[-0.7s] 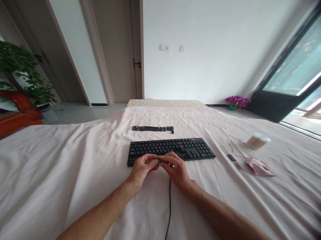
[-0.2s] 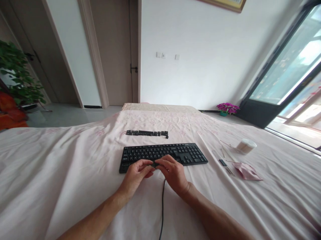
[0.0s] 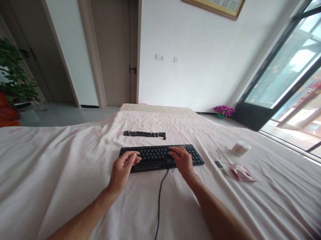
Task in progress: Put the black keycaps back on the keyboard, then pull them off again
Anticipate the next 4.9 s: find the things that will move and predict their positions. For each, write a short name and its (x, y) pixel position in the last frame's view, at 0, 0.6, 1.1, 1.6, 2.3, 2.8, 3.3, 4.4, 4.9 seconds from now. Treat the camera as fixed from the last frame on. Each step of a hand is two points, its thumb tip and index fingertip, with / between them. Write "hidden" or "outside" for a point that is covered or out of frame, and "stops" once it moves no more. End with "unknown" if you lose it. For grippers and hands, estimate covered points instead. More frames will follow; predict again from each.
left hand: (135, 155)/(138, 154) (120, 153)/(120, 148) (121, 154)/(122, 149) stops
right hand: (171, 152)/(169, 149) (168, 156)/(166, 153) (168, 157)/(165, 155) (168, 157)/(166, 157) (177, 156)/(169, 152) (181, 148)/(176, 144) (170, 139)/(168, 137) (163, 141)/(162, 140) (163, 140)/(162, 140)

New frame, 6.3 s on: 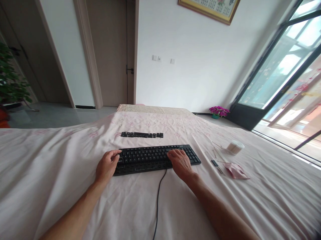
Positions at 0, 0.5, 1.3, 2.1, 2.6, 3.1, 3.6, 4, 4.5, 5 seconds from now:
left hand: (118, 155)/(120, 152) (118, 156)/(120, 152) (118, 156)/(120, 152) (117, 157)/(120, 153) (118, 156)/(121, 152) (118, 157)/(121, 153) (118, 156)/(121, 153) (118, 156)/(121, 153) (118, 157)/(120, 152) (134, 165)/(135, 151)
right hand: (171, 158)/(167, 157) (172, 160)/(166, 157) (173, 160)/(166, 159) (170, 156)/(167, 155) (170, 157)/(167, 155) (169, 157)/(167, 156) (169, 158)/(167, 158) (173, 162)/(166, 159) (181, 156)/(173, 150) (166, 163)/(163, 153)

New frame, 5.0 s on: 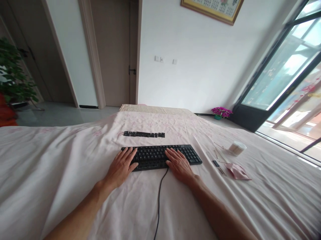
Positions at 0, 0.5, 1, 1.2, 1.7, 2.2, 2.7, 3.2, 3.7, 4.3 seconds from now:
black keycap: (125, 134) (125, 134) (125, 134) (125, 134) (125, 134) (125, 134) (125, 134) (125, 135) (124, 136) (121, 143)
left hand: (136, 163)/(137, 150) (138, 165)/(139, 152) (134, 159)/(138, 150) (134, 160)/(136, 150) (122, 149)/(124, 144) (114, 146)/(115, 142) (111, 145)/(113, 141) (112, 146)/(115, 142) (113, 147)/(116, 142) (116, 143)/(116, 142)
right hand: (168, 162)/(165, 152) (165, 162)/(161, 152) (164, 162)/(160, 151) (164, 162)/(160, 152) (163, 159)/(160, 153) (140, 140)/(136, 137) (128, 133)/(128, 133) (126, 133)/(127, 135) (126, 135)/(125, 137) (124, 142)/(120, 140)

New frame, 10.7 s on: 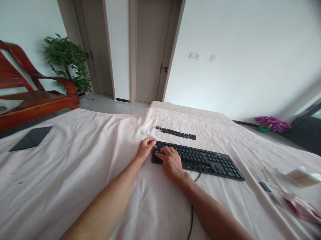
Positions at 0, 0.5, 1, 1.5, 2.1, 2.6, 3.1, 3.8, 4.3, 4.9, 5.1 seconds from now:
black keycap: (157, 155) (158, 154) (158, 154) (157, 154) (158, 153) (160, 150) (158, 152) (153, 144) (159, 150) (158, 155) (158, 155)
left hand: (156, 142)/(156, 142) (155, 142)/(156, 142) (156, 152)/(154, 150) (155, 157)/(156, 151) (155, 153)/(156, 153) (158, 150)/(158, 150) (157, 154)/(156, 151) (152, 146)/(151, 143) (156, 152)/(156, 149) (156, 156)/(157, 152) (155, 156)/(157, 153)
right hand: (162, 157)/(155, 155) (163, 155)/(158, 151) (160, 157)/(159, 155) (161, 154)/(159, 153) (162, 152)/(161, 155) (165, 150)/(162, 152) (163, 152)/(160, 151) (163, 157)/(160, 158) (167, 151)/(162, 146) (161, 157)/(159, 154) (161, 157)/(159, 154)

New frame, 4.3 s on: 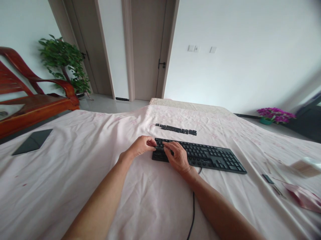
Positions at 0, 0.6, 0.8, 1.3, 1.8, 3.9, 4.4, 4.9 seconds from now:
left hand: (156, 150)/(156, 146) (156, 153)/(157, 150) (155, 153)/(156, 150) (155, 153)/(156, 150) (156, 152)/(157, 151) (156, 142)/(154, 145) (158, 151)/(154, 146) (157, 152)/(154, 146)
right hand: (166, 148)/(162, 143) (161, 153)/(159, 151) (161, 154)/(159, 151) (161, 153)/(159, 152) (161, 153)/(158, 153) (169, 151)/(160, 147) (163, 152)/(160, 146) (163, 153)/(161, 140)

